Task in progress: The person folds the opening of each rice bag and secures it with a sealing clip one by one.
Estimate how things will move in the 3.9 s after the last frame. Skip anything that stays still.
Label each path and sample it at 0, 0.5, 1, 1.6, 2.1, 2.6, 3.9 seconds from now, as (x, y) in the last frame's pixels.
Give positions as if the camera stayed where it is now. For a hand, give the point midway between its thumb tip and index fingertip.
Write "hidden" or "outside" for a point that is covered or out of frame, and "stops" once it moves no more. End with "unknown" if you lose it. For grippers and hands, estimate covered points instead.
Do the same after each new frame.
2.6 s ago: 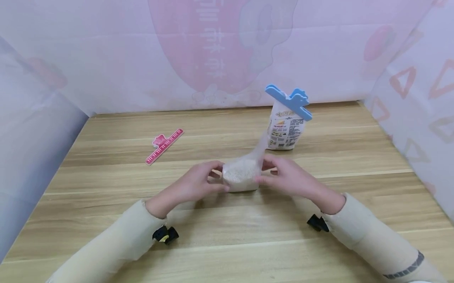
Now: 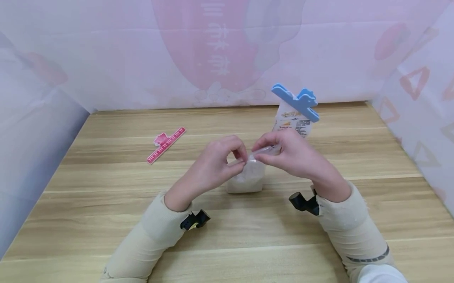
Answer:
right hand: (248, 155) (248, 155) (247, 156) (259, 143) (251, 156) stops

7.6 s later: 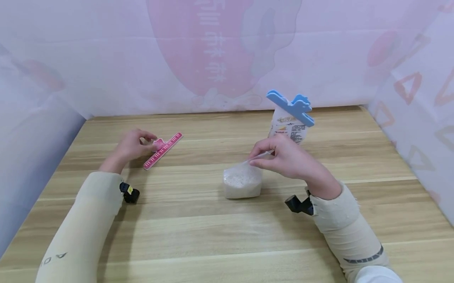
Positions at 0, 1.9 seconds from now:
red and white sealing clip: (162, 149) (179, 155)
left hand: (152, 142) (172, 151)

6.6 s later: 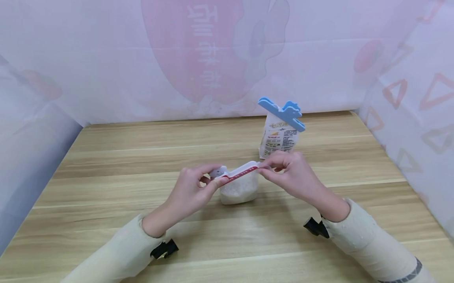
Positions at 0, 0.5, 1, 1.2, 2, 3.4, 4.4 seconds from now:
clear plastic bag of rice: (238, 189) (239, 189) (240, 190) (239, 189) (239, 190) (225, 173) (215, 155)
red and white sealing clip: (231, 174) (240, 171) (243, 171) (244, 170) (240, 173) (225, 154) (215, 136)
left hand: (222, 176) (231, 173) (235, 173) (234, 172) (210, 185) (205, 177) (197, 160)
right hand: (253, 171) (253, 172) (253, 172) (252, 172) (251, 185) (232, 171) (222, 154)

